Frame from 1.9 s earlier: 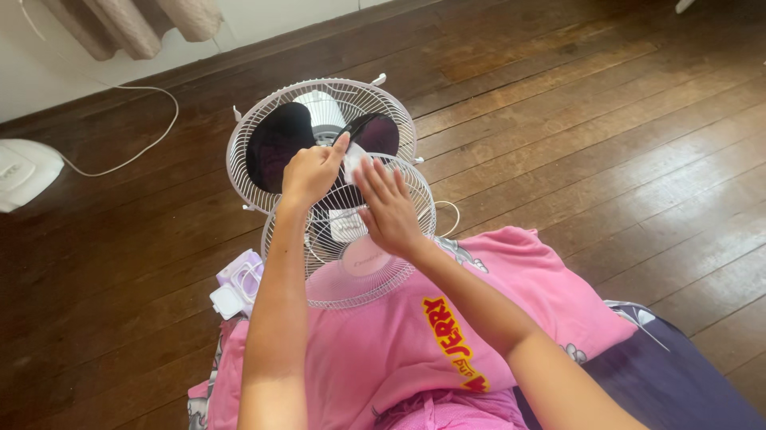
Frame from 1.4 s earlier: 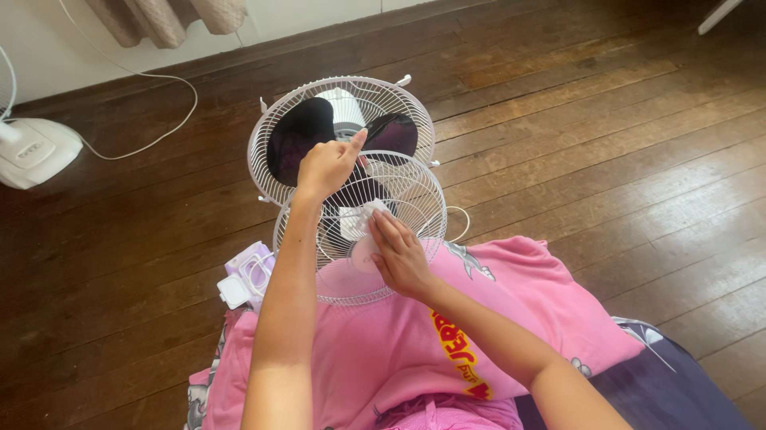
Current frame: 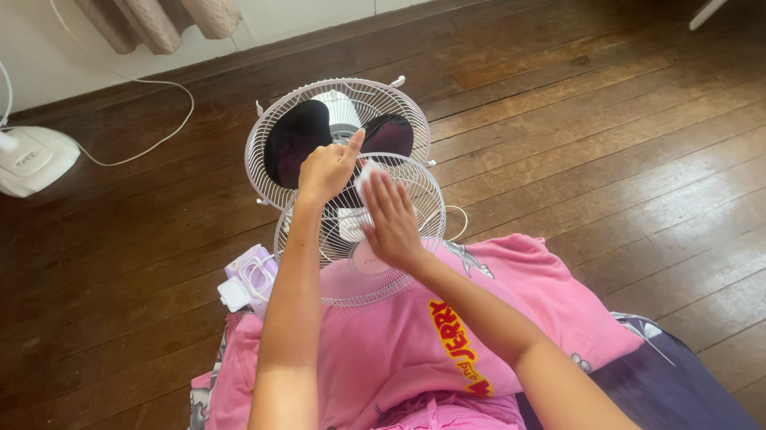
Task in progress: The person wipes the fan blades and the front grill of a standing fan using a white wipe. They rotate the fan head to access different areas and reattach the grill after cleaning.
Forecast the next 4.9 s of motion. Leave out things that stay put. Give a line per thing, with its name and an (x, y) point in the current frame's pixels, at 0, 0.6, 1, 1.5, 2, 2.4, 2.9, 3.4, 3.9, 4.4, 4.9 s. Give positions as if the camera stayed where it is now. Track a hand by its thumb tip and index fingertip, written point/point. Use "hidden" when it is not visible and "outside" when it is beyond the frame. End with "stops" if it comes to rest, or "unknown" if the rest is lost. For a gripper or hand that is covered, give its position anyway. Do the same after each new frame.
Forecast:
white cleaning wipe: (369, 178) (365, 155) (392, 157) (386, 163) (379, 169) (388, 164) (399, 156) (411, 148) (377, 171) (375, 190) hidden
left hand: (360, 134)/(359, 167) (357, 137)/(356, 167) (364, 154)/(363, 168) (353, 155)/(353, 172) (369, 157)/(366, 170) (365, 157)/(364, 172) (368, 159)/(367, 173) (400, 157)/(390, 166) (376, 150)/(374, 151) (376, 150)/(372, 160) (380, 153)/(377, 165)
right hand: (362, 221)/(369, 182) (368, 167)/(363, 149) (393, 154)/(398, 164) (437, 178)/(422, 181) (387, 155)/(389, 168) (391, 155)/(397, 167) (416, 162)/(412, 171) (424, 142)/(419, 146) (384, 193)/(384, 159) (374, 219)/(379, 181) (397, 148)/(400, 165)

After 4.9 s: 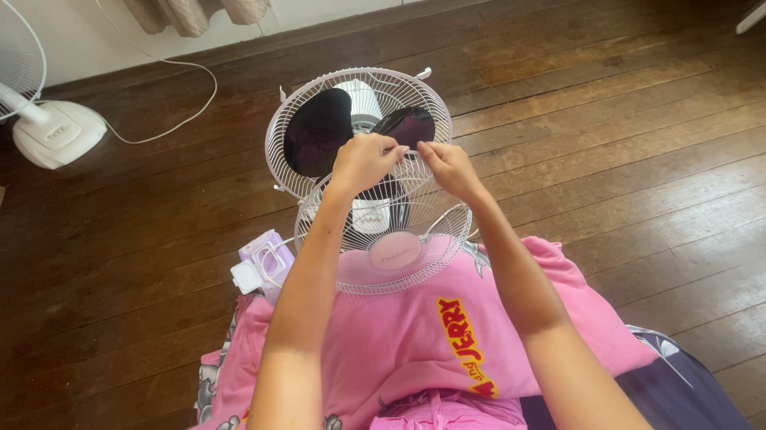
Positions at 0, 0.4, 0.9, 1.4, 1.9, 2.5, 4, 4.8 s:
white wire front fan grill with pink hub: (383, 221) (384, 222) (383, 221) (381, 221) (379, 220) (381, 220) (385, 166) (368, 141)
white cleaning wipe: hidden hidden hidden (410, 173) (386, 237) (421, 149) (488, 138) (467, 115)
left hand: (404, 149)/(399, 160) (408, 150)/(402, 162) (406, 149)/(400, 162) (398, 146)/(391, 155) (394, 145)/(389, 157) (397, 146)/(392, 158) (329, 202)/(280, 165) (309, 181)/(261, 143)
right hand: (421, 145)/(422, 162) (443, 145)/(450, 173) (473, 173)/(460, 190) (403, 194)/(415, 157) (375, 269)/(369, 241) (434, 156)/(426, 144) (486, 152)/(485, 128) (464, 130)/(467, 108)

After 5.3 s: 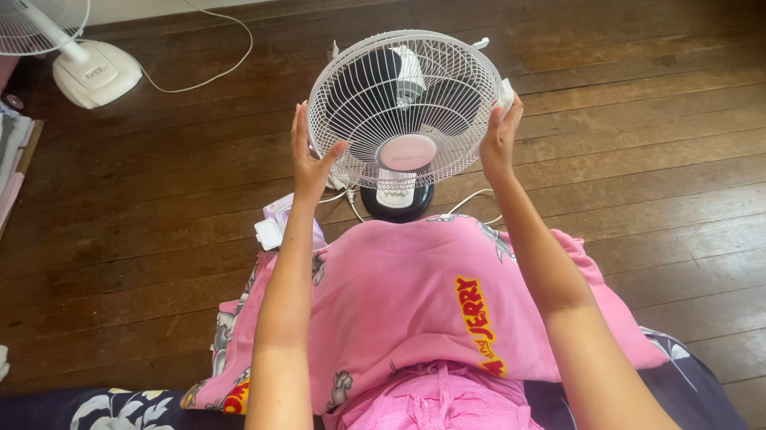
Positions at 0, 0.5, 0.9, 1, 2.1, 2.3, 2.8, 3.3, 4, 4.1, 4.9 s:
left hand: (347, 146)/(302, 105) (347, 149)/(304, 109) (348, 146)/(307, 106) (349, 146)/(305, 106) (317, 149)/(317, 139) (319, 149)/(318, 141) (323, 152)/(315, 141) (323, 150)/(316, 139) (324, 153)/(316, 143) (323, 153)/(316, 143) (312, 149)/(311, 141)

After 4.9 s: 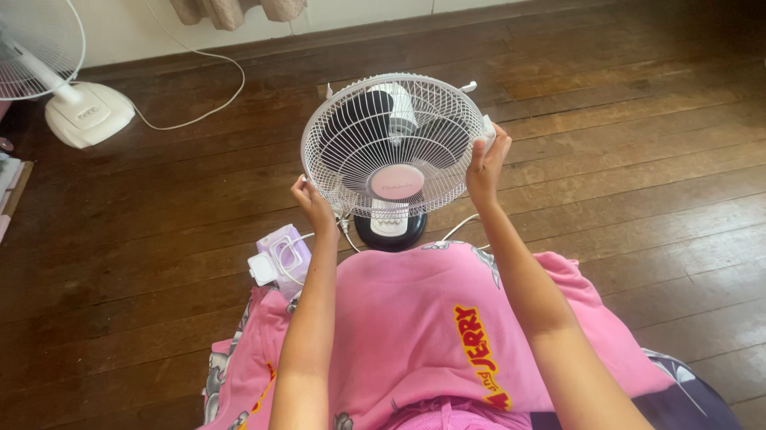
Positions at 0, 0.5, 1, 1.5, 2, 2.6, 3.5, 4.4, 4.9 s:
left hand: (306, 182)/(306, 174) (306, 182)/(307, 177) (306, 181)/(307, 176) (303, 186)/(307, 176) (317, 182)/(301, 177) (338, 180)/(302, 177) stops

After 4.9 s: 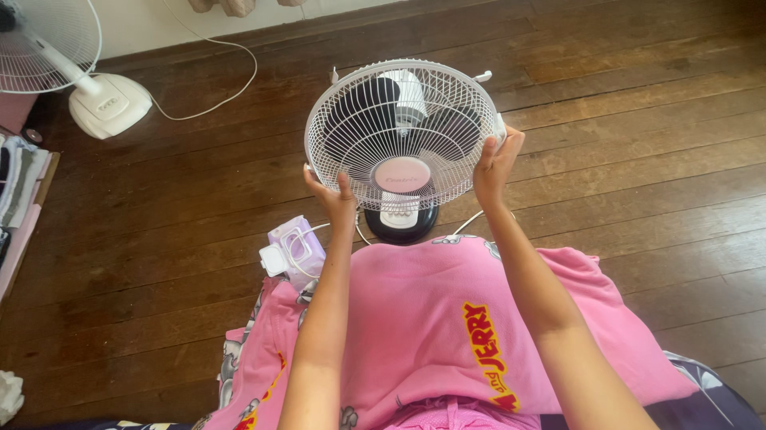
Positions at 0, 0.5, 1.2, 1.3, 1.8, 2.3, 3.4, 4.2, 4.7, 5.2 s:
white cleaning wipe: (499, 128) (499, 131) (498, 130) (498, 130) (496, 132) (497, 133) (501, 109) (503, 110) stops
left hand: (343, 172)/(306, 166) (342, 170)/(309, 158) (329, 165)/(307, 159) (325, 161)/(308, 160) (315, 158)/(305, 161) (318, 159)/(310, 160) (317, 175)/(337, 163) (318, 177)/(334, 163) (319, 172)/(335, 160) (319, 166)/(334, 155)
right hand: (490, 140)/(492, 129) (490, 140)/(492, 130) (488, 143)/(494, 123) (487, 144)/(491, 124) (486, 140)/(495, 126) (488, 139)/(495, 125) (504, 121)/(496, 106) (505, 120)/(497, 106) (508, 123)/(500, 107) (508, 129)/(501, 115)

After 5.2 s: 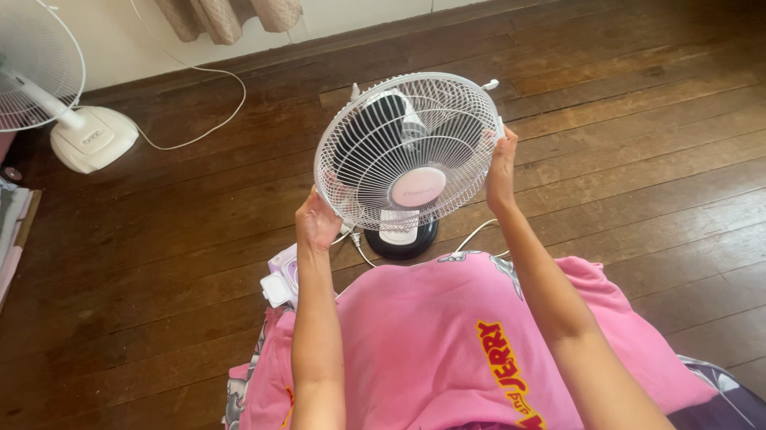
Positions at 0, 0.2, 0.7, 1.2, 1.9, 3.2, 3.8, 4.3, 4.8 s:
white cleaning wipe: (499, 127) (500, 129) (500, 137) (506, 141) (512, 181) (492, 172) (483, 203) stops
left hand: (314, 187)/(329, 175) (313, 190)/(327, 176) (307, 185)/(320, 173) (313, 157)/(307, 136) (480, 99)/(439, 36) (449, 146)/(429, 77) stops
right hand: (504, 141)/(495, 127) (502, 141)/(494, 127) (502, 145)/(496, 131) (513, 145)/(504, 138) (513, 176)/(520, 151) (482, 183)/(487, 181) (474, 198)/(480, 176) (457, 203)/(477, 179) (461, 204)/(472, 180)

